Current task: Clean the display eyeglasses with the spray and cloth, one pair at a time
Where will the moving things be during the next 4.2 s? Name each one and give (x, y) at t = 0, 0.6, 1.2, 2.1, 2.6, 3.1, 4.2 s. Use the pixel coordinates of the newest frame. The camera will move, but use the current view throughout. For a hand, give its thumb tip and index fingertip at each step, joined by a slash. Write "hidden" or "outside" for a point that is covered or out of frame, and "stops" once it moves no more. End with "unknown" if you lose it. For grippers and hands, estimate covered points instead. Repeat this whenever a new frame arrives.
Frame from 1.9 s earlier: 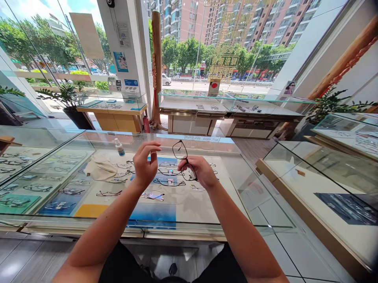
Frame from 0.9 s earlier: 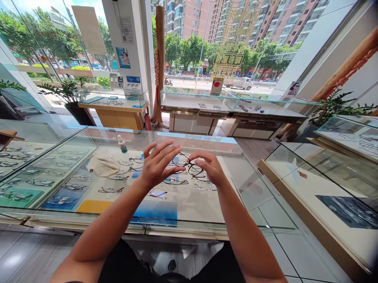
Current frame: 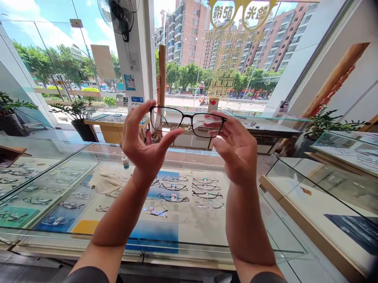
left hand: (180, 132)/(149, 104) (178, 134)/(164, 108) (176, 131)/(163, 112) (175, 127)/(165, 111) (180, 128)/(168, 114) (179, 126)/(168, 115) (180, 129)/(160, 109)
right hand: (210, 138)/(209, 114) (214, 131)/(215, 113) (212, 131)/(214, 114) (207, 130)/(211, 115) stops

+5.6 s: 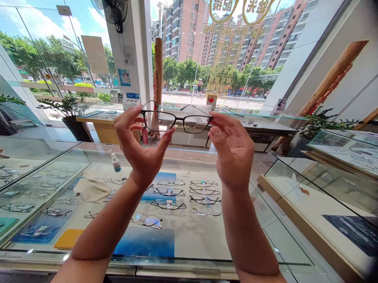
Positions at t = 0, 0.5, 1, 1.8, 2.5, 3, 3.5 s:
black-framed eyeglasses: (178, 121) (183, 125) (187, 128) (189, 129) (193, 146) (192, 135) (176, 127)
left hand: (175, 132)/(140, 109) (180, 137)/(148, 110) (183, 138)/(153, 111) (187, 141)/(157, 112) (192, 153)/(178, 119) (178, 135)/(174, 138) (183, 141)/(175, 141)
right hand: (210, 129)/(210, 114) (219, 124)/(217, 120) (222, 126)/(222, 123) (223, 126)/(221, 124) (196, 143)/(194, 148) (196, 135)/(194, 138) (182, 148)/(173, 141)

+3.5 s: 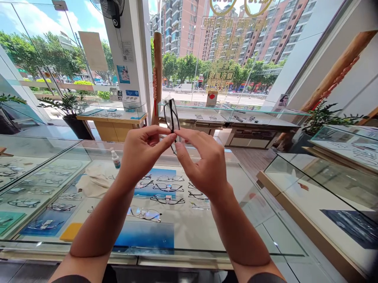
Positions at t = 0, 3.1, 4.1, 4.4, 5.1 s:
black-framed eyeglasses: (173, 124) (134, 183) (177, 126) (180, 128) (182, 132)
left hand: (180, 138)/(172, 138) (134, 182)/(135, 182) (169, 131)/(167, 133) (172, 133)/(170, 134) (181, 139)/(178, 139)

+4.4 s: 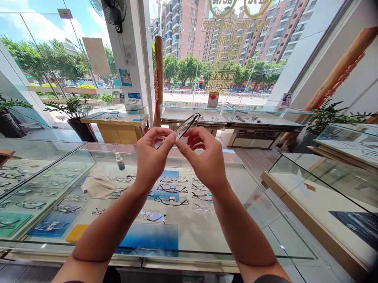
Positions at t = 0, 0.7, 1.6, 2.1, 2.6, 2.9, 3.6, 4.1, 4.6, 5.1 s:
black-framed eyeglasses: (183, 129) (186, 133) (183, 130) (179, 133) (183, 134) (187, 135) (165, 120) (176, 128) (177, 133) (188, 128)
small spray bottle: (120, 161) (120, 161) (120, 161) (120, 161) (120, 161) (120, 161) (120, 161) (120, 161) (120, 161) (127, 151)
left hand: (176, 133)/(174, 135) (185, 140)/(181, 140) (181, 137)/(176, 138) (181, 138)/(176, 140) (184, 142)/(179, 140) (187, 145)/(182, 143) (169, 129)/(162, 128) (178, 139)/(173, 136) (174, 137)/(173, 137) (116, 151)/(116, 151)
right hand: (175, 141)/(182, 139) (181, 140)/(187, 141) (197, 132)/(199, 135) (207, 128)/(211, 121) (190, 136)/(196, 117) (190, 137)/(195, 115) (201, 140)/(198, 112) (172, 148)/(171, 135) (171, 150)/(168, 141) (180, 146)/(173, 140)

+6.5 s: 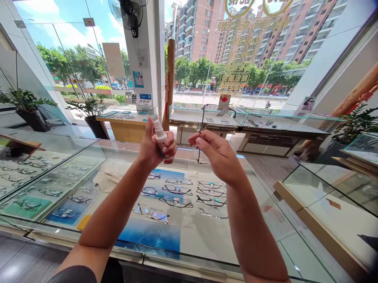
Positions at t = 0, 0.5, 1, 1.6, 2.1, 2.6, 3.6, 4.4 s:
black-framed eyeglasses: (203, 132) (180, 143) (181, 143) (183, 141) (190, 138) (190, 138) (190, 140) (190, 141)
small spray bottle: (161, 137) (158, 141) (160, 142) (161, 140) (167, 147) (131, 140) hidden (129, 157)
left hand: (148, 110)/(164, 144) (169, 123)/(169, 147) (169, 123)/(171, 146) (170, 124)/(170, 147) (177, 131)/(173, 152) (137, 143)/(135, 139) unknown
right hand: (195, 138)/(188, 142) (178, 143)/(174, 153) (179, 142)/(174, 152) (184, 138)/(179, 147) (193, 130)/(186, 138) stops

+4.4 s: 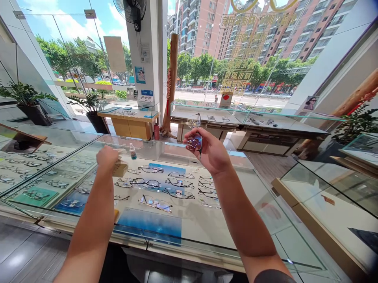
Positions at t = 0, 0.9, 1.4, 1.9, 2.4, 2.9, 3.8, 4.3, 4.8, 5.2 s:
black-framed eyeglasses: (194, 136) (200, 133) (202, 137) (202, 137) (203, 135) (206, 129) (200, 124) (200, 126) (202, 128) (201, 132)
right hand: (197, 127)/(193, 133) (202, 123)/(196, 131) (209, 122)/(203, 128) (209, 122)/(203, 128) (205, 124)/(201, 130) (205, 124)/(201, 130) (200, 126)/(196, 134) (201, 126)/(196, 131) (201, 126)/(196, 129) (200, 126)/(196, 128)

